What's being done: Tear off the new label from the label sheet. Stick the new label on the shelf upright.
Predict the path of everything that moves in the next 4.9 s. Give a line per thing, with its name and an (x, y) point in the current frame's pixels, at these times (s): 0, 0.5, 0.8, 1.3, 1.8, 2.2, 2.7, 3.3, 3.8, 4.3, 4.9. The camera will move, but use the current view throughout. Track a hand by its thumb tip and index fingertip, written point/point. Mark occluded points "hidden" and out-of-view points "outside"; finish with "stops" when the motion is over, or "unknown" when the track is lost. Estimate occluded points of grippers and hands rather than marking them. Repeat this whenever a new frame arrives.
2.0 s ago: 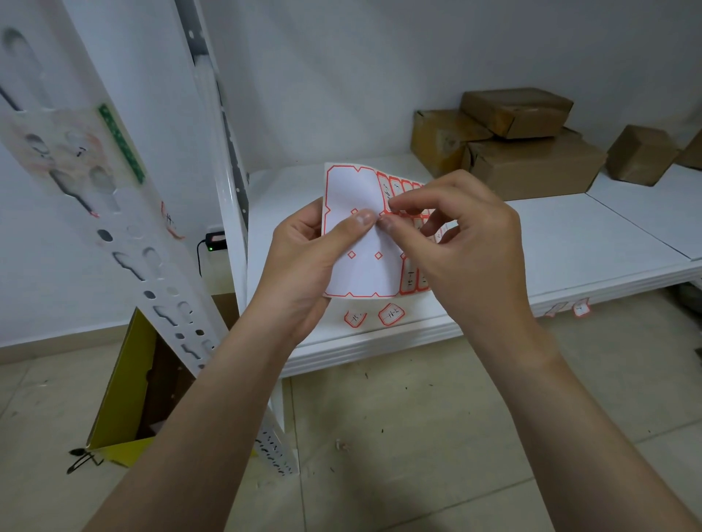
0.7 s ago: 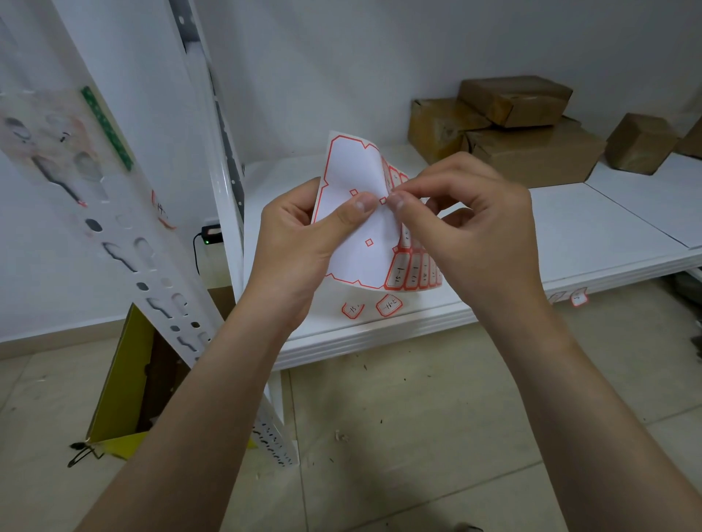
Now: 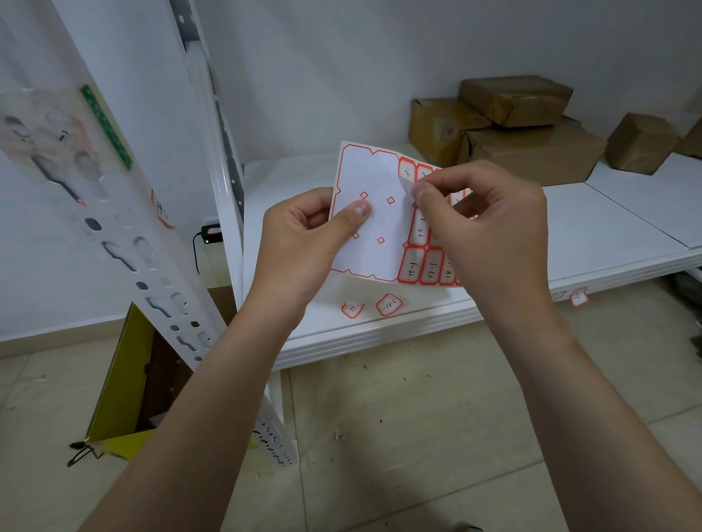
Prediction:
white sheet of red-bordered labels: (404, 217) (407, 221) (405, 222) (378, 222) (445, 198) (465, 227) (455, 244) stops
red-bordered label marked 16-3: (408, 178) (420, 183) (424, 182) (441, 174) (478, 168) (501, 159) (452, 169) (281, 152) (121, 140) (89, 120) (117, 112)
left hand: (364, 198)/(364, 190) (359, 198)/(359, 195) (355, 200)/(355, 196) (325, 191)/(332, 190) (412, 186)/(416, 182) (426, 211)/(423, 203) (401, 156)/(411, 158) (242, 146)/(254, 156) (99, 153)/(115, 142) (86, 161)/(96, 140) (108, 162)/(108, 140)
right hand: (422, 181)/(421, 189) (440, 170)/(436, 178) (449, 170)/(442, 176) (464, 170)/(456, 172) (504, 171)/(490, 174) (525, 160)/(515, 167) (476, 167)/(466, 175) (315, 149)/(304, 154) (173, 145)/(156, 155) (162, 131)/(132, 151) (138, 135)/(115, 145)

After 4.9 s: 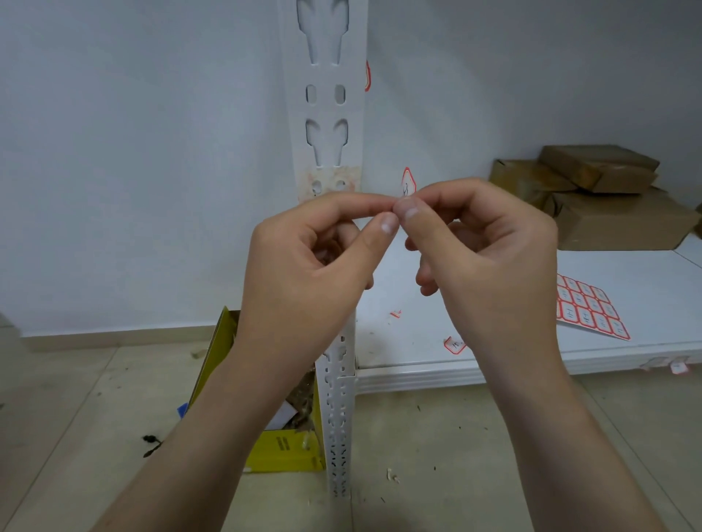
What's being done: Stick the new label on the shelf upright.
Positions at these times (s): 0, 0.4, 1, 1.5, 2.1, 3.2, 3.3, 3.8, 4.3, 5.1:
red-bordered label marked 16-3: (408, 188) (384, 195) (370, 204) (339, 202) (333, 197) stops
left hand: (383, 216)/(399, 205) (377, 213)/(374, 209) (341, 203)/(348, 209) (317, 194)/(322, 203) (319, 185)/(318, 198) (323, 178)/(320, 194) (322, 179)/(319, 194) (323, 178)/(320, 192) (326, 178)/(321, 194) (327, 170)/(301, 191)
right hand: (408, 201)/(408, 209) (420, 195)/(406, 210) (396, 207)/(395, 213) (361, 204)/(363, 217) (353, 195)/(352, 208) stops

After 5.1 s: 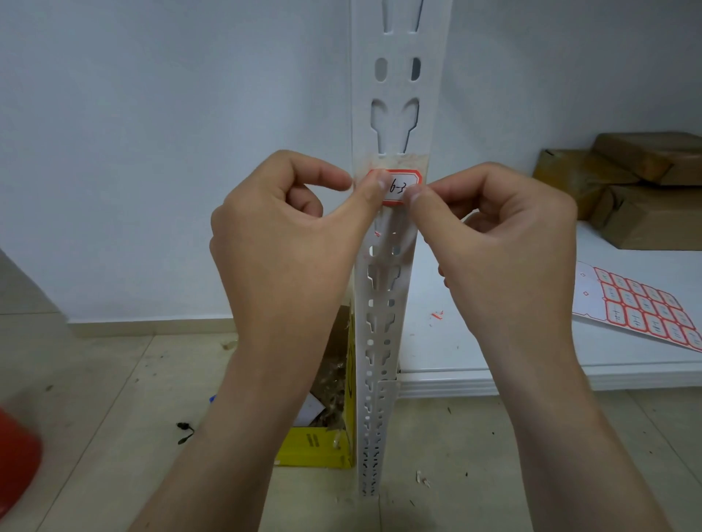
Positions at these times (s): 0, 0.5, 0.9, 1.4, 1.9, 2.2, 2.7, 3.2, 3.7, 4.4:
left hand: (391, 158)/(358, 183) (385, 163)/(357, 191) (378, 163)/(338, 147) (379, 159)/(351, 144) (367, 178)/(346, 154) (376, 189)/(349, 159) (368, 179)/(346, 161) (376, 157)/(351, 160) (376, 183)/(345, 160) (363, 190)/(349, 174)
right hand: (414, 182)/(417, 201) (413, 177)/(420, 197) (446, 149)/(442, 170) (411, 156)/(433, 141) (419, 184)/(428, 161) (409, 190)/(428, 163) (414, 189)/(429, 166) (408, 161)/(424, 161) (399, 189)/(430, 159) (414, 205)/(422, 192)

